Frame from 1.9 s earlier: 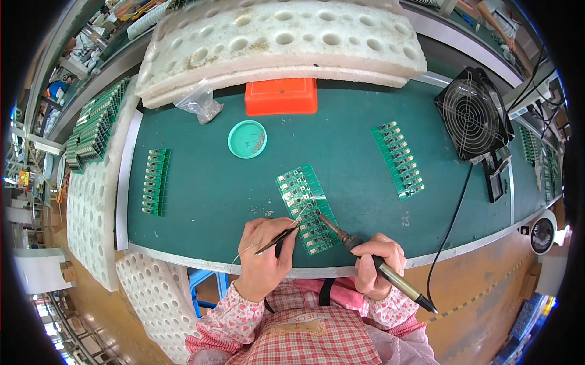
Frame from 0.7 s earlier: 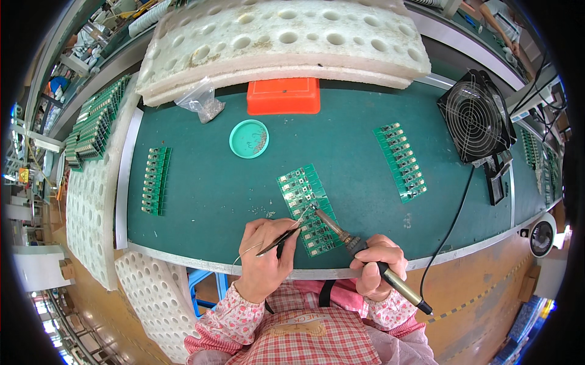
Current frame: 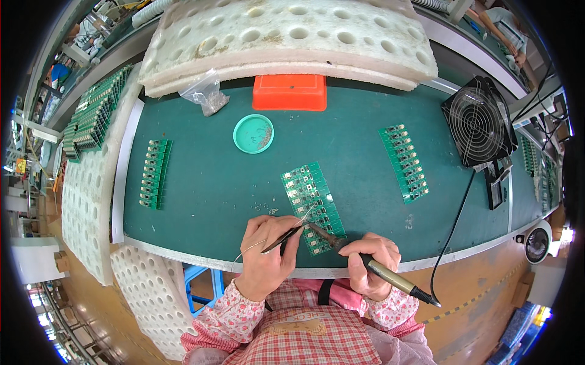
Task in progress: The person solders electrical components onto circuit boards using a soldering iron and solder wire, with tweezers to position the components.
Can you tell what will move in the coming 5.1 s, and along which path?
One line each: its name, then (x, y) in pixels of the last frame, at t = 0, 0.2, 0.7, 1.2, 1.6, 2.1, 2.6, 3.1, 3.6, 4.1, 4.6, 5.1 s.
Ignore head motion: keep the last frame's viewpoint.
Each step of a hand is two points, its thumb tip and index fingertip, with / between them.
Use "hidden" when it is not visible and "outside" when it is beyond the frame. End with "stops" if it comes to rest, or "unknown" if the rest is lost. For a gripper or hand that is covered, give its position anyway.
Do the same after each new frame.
soldering iron: (367, 260) (363, 266) (373, 267) (371, 263) (368, 261) (348, 272) (349, 235) (338, 221) (354, 221) (355, 221) (361, 228) (365, 234)
black tweezers: hidden (283, 239) (283, 240) (282, 238) (283, 239) (282, 239) (280, 238) (252, 225) (243, 214) (242, 216) (254, 228) (271, 233)
solder wire: hidden (273, 237) (273, 237) (271, 236) (272, 237) (271, 237) (269, 235) (241, 228) (233, 218) (233, 220) (244, 233) (261, 232)
wide green circuit board panel: (313, 207) (313, 207) (313, 207) (313, 207) (313, 207) (313, 207) (314, 207) (303, 196) stops
right hand: (346, 252)/(347, 249) (342, 256)/(343, 253) (350, 257)/(353, 253) (350, 256)/(352, 252) (345, 251)/(348, 246) (331, 260)/(332, 256) (328, 253)/(339, 220) (320, 238)/(332, 200) (329, 236)/(349, 200) (330, 236)/(349, 201) (336, 240)/(355, 207) (341, 246)/(359, 216)

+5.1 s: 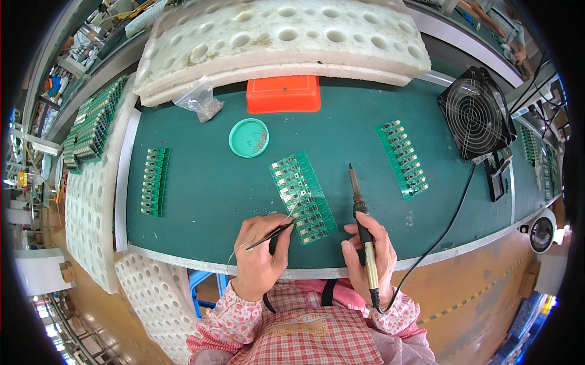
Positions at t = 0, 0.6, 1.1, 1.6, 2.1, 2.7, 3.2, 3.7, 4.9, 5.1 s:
soldering iron: (365, 233) (363, 232) (373, 251) (367, 253) (367, 255) (363, 255) (355, 261) (364, 249) (348, 218) (348, 218)
black tweezers: (271, 235) (271, 236) (272, 236) (272, 237) (273, 237) (274, 237) (277, 237) (275, 236) (250, 218) (250, 218)
solder wire: (261, 235) (261, 235) (262, 235) (262, 235) (263, 235) (264, 236) (266, 235) (265, 235) (238, 223) (239, 223)
left hand: (287, 229)/(287, 219) (286, 228)/(287, 220) (288, 229)/(287, 219) (286, 228)/(288, 220) (287, 228)/(289, 220) (288, 229)/(289, 220) (290, 229)/(291, 220) (290, 228)/(290, 220) (263, 213)/(264, 208) (264, 213)/(264, 207)
right hand: (342, 245)/(358, 214) (340, 245)/(357, 215) (357, 251)/(360, 238) (359, 259)/(356, 246) (359, 260)/(356, 246) (344, 247)/(344, 244) (331, 251)/(333, 247) (345, 246)/(349, 236) (325, 234)/(341, 197) (325, 233)/(341, 196)

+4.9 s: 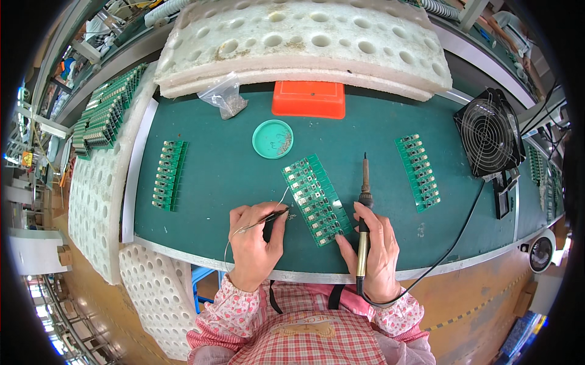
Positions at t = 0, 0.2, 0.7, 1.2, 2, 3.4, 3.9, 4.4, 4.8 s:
soldering iron: (364, 225) (364, 226) (362, 225) (358, 225) (361, 230) (383, 266) (383, 268) (379, 263) (368, 271)
black tweezers: (267, 219) (267, 219) (267, 220) (274, 228) (287, 242) (288, 242) (289, 242) (291, 242) (293, 244)
solder wire: (255, 224) (255, 224) (255, 224) (263, 230) (276, 240) (277, 239) (278, 240) (280, 240) (283, 242)
right hand: (340, 240)/(360, 205) (339, 239)/(360, 204) (338, 240)/(358, 204) (335, 241)/(354, 203) (338, 244)/(358, 208) (374, 272)/(372, 259) (374, 271)/(373, 261) (362, 254)/(362, 252) (349, 261)/(353, 258)

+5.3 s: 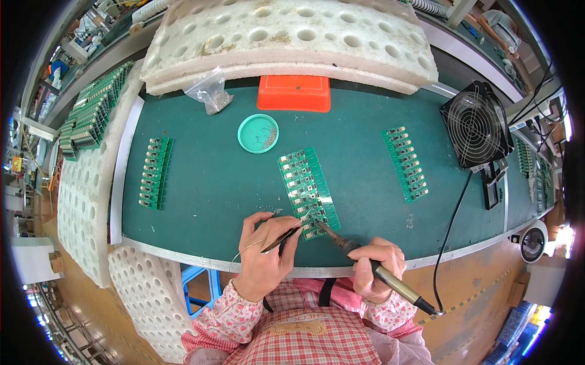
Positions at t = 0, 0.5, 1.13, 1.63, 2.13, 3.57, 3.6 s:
soldering iron: (372, 265) (344, 221) (360, 220) (361, 221) (361, 220) (375, 242) (379, 245)
black tweezers: (282, 239) (265, 235) (254, 211) (256, 212) (255, 214) (283, 244) (283, 243)
solder wire: (271, 237) (254, 237) (242, 217) (244, 218) (244, 219) (270, 244) (270, 243)
left hand: (296, 231)/(298, 224) (278, 228)/(280, 222) (267, 209)/(268, 203) (269, 208)/(270, 204) (269, 209)/(270, 205) (295, 236)/(299, 228) (296, 235)/(299, 227)
right hand: (350, 256)/(353, 251) (329, 231)/(339, 200) (339, 232)/(353, 200) (339, 231)/(354, 200) (340, 230)/(355, 200) (354, 240)/(368, 224) (357, 242)/(369, 228)

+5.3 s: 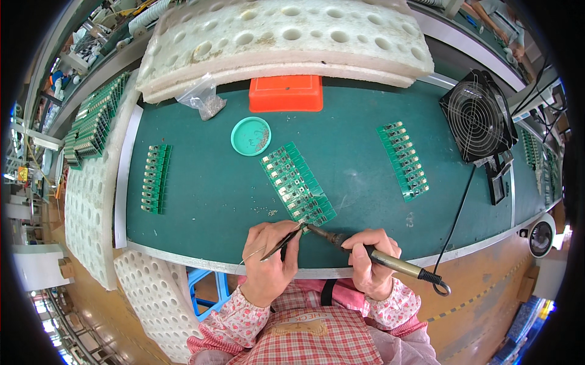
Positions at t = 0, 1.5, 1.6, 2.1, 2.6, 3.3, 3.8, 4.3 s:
soldering iron: (367, 251) (349, 213) (348, 215) (350, 216) (349, 217) (369, 236) (371, 244) (374, 250)
black tweezers: (282, 244) (253, 226) (254, 220) (253, 212) (252, 213) (274, 249) (283, 250) (283, 250)
solder wire: (269, 244) (241, 231) (241, 224) (241, 218) (241, 219) (263, 250) (271, 251) (271, 251)
left hand: (293, 234)/(294, 227) (267, 225)/(267, 218) (266, 219)/(264, 213) (269, 209)/(265, 203) (266, 209)/(266, 204) (291, 240)/(291, 235) (296, 241)/(299, 234) unknown
right hand: (349, 244)/(349, 242) (325, 231)/(341, 190) (324, 232)/(340, 192) (326, 232)/(343, 193) (325, 233)/(342, 194) (344, 238)/(360, 215) (348, 242)/(361, 226) (354, 245)/(363, 235)

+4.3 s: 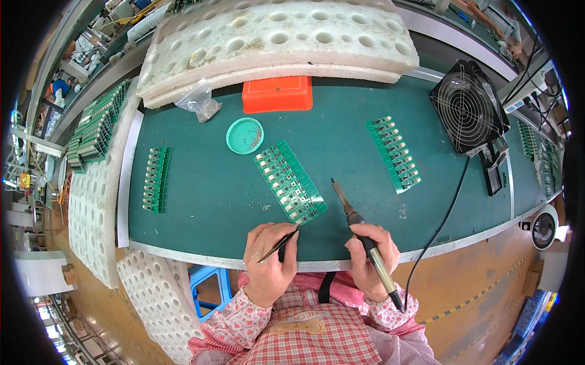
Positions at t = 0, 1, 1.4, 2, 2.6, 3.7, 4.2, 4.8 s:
soldering iron: (367, 243) (370, 263) (370, 264) (354, 272) (357, 265) (337, 214) (357, 209) (362, 241)
black tweezers: (278, 245) (278, 245) (278, 246) (279, 246) hidden (226, 236) (201, 161) (199, 175)
solder wire: (266, 246) (266, 246) (267, 247) (268, 247) hidden (218, 243) (173, 179) (284, 239)
wide green circuit board panel: (291, 183) (291, 183) (291, 183) (291, 183) (291, 183) (290, 180) (322, 186) (326, 195)
right hand: (347, 238)/(355, 227) (359, 269)/(356, 257) (355, 266)/(355, 257) (336, 264)/(338, 259) (338, 265)/(338, 259) (310, 234)/(333, 185) (332, 231)/(356, 188) (340, 252)/(342, 235)

